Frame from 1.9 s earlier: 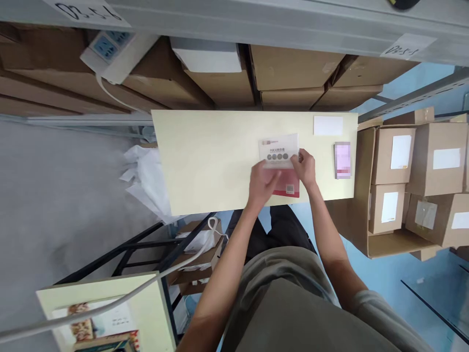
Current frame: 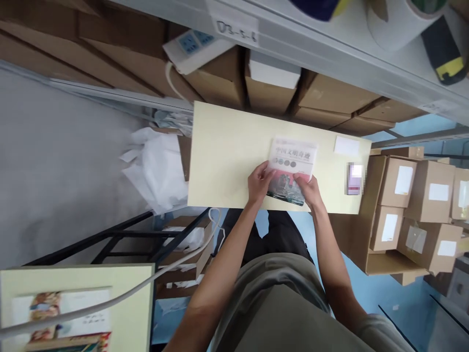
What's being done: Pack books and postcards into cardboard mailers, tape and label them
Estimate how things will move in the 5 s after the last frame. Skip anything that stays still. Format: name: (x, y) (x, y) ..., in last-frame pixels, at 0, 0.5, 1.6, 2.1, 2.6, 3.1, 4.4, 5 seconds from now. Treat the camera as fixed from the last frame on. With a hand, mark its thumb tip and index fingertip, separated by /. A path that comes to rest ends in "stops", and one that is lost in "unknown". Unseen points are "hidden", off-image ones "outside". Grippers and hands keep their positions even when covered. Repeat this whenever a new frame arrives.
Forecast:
white and pink book: (291, 170) (222, 147) (222, 142) (218, 143) stops
left hand: (274, 169)/(268, 162) (196, 151)/(197, 143) (206, 152)/(201, 138) (131, 205)/(121, 191) outside outside outside outside
right hand: (294, 174)/(292, 172) (230, 152)/(244, 139) (231, 148)/(237, 138) (216, 182)/(217, 169) outside outside outside outside

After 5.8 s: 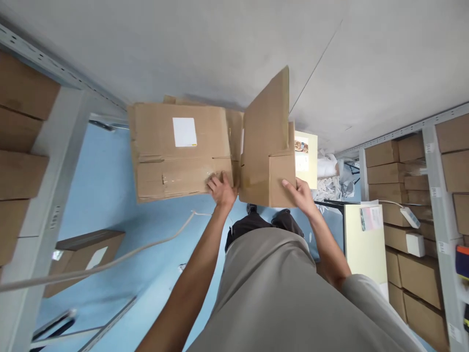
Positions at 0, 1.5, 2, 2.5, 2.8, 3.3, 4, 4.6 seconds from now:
long cardboard mailer box with white label: (267, 149) (423, 271) (421, 273) (431, 280) (430, 279) (429, 289) (429, 286) (427, 283)
left hand: (237, 187)/(224, 173) (423, 273)/(419, 273) (426, 287)/(424, 287) (429, 260)/(435, 256) (429, 260)/(442, 239) (415, 259)/(418, 250) (424, 274)/(417, 267) (435, 275)/(434, 257)
right hand: (285, 180)/(281, 183) (440, 316)/(438, 319) (442, 332)/(424, 330) (433, 325)/(427, 329) (425, 311)/(419, 312) (445, 327)/(431, 332) (431, 305)/(420, 297) (410, 295)/(425, 312)

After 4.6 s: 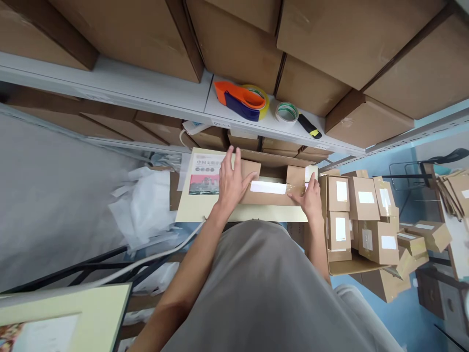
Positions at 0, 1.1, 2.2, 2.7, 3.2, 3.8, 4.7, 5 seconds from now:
long cardboard mailer box with white label: (270, 180) (268, 181) (265, 183) (265, 180) (260, 178) stops
orange and blue tape dispenser with yellow roll: (241, 101) (241, 101) (241, 101) (241, 101) (241, 101) (232, 94) (260, 176) (260, 190)
left hand: (258, 172)/(240, 150) (243, 176)/(238, 170) (242, 178)/(238, 170) (240, 172)/(230, 164) (225, 121)/(225, 109) (222, 145)/(223, 135) (244, 190)/(241, 171) (233, 206)/(238, 188)
right hand: (288, 192)/(309, 173) (295, 179)/(292, 175) (295, 180)/(292, 176) (295, 176)/(292, 174) (264, 122)/(266, 107) (237, 108)/(243, 104) (256, 196)/(253, 182) (262, 208)/(259, 199)

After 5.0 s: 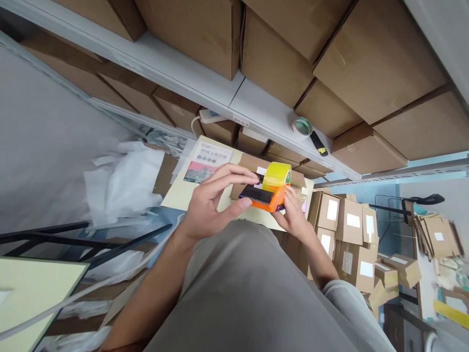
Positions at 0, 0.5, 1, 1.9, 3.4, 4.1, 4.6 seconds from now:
orange and blue tape dispenser with yellow roll: (268, 191) (274, 201) (275, 206) (278, 205) (268, 210) (278, 208) (278, 205)
left hand: (252, 198)/(259, 183) (250, 219)/(266, 203) (252, 225)/(267, 211) (260, 218)/(271, 209) (265, 178)/(290, 166) (280, 186)/(296, 177) (295, 201)/(298, 178)
right hand: (267, 208)/(265, 200) (279, 209)/(271, 205) (280, 214)/(271, 210) (281, 215)/(273, 210) (281, 214)/(272, 214) (286, 213)/(276, 211) (280, 212)/(271, 208)

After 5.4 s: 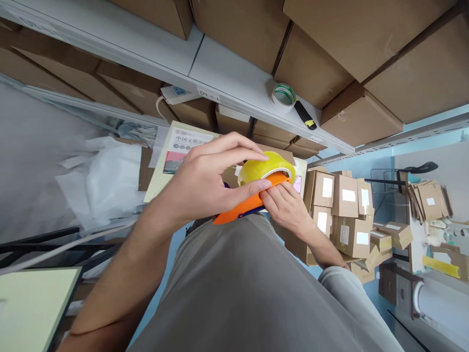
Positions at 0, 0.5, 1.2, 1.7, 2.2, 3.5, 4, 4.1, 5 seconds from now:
orange and blue tape dispenser with yellow roll: (256, 190) (257, 192) (250, 195) (248, 203) (246, 207) (258, 207) (261, 203) (262, 201) (268, 164)
left hand: (270, 179)/(273, 164) (262, 175)/(269, 168) (244, 175)/(251, 178) (236, 173)/(244, 177) (232, 171)/(237, 120) unknown
right hand: (263, 197)/(252, 192) (262, 199)/(252, 193) (262, 200)/(251, 197) (262, 208)/(252, 208) (256, 221)/(253, 211) (256, 220)/(259, 216) (252, 219)/(260, 215) (258, 215)/(263, 211) (266, 173)/(281, 174)

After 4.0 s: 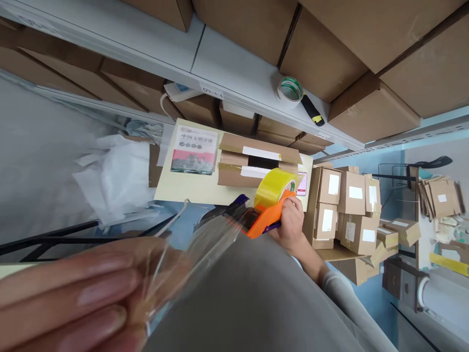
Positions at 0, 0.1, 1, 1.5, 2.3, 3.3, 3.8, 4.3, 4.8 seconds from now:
orange and blue tape dispenser with yellow roll: (268, 204) (269, 203) (275, 165) (266, 154) (260, 162) (259, 162) (267, 164) (333, 175) (314, 179)
right hand: (259, 221)/(267, 216) (265, 217)/(270, 213) (273, 175)/(288, 174) (263, 161)/(280, 163) (256, 168)/(274, 172) (254, 170)/(274, 173) (259, 173)/(276, 174) (335, 180)/(339, 184) (307, 186)/(317, 183)

